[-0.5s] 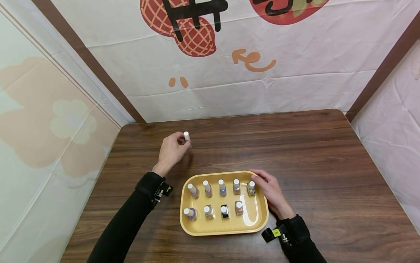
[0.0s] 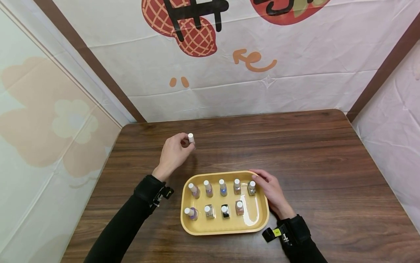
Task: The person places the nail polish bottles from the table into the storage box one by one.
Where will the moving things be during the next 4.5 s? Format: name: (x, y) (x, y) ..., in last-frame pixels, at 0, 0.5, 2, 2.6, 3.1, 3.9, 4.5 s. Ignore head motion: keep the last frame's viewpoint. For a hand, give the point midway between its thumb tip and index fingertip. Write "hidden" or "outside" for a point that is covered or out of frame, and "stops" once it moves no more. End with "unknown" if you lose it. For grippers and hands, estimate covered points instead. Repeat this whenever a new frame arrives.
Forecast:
nail polish bottle with white cap: (192, 142) (198, 146) (221, 168) (230, 180) (235, 185) (247, 197) (253, 205)
left hand: (184, 142) (190, 148) (212, 171) (222, 183) (226, 188) (238, 200) (244, 206)

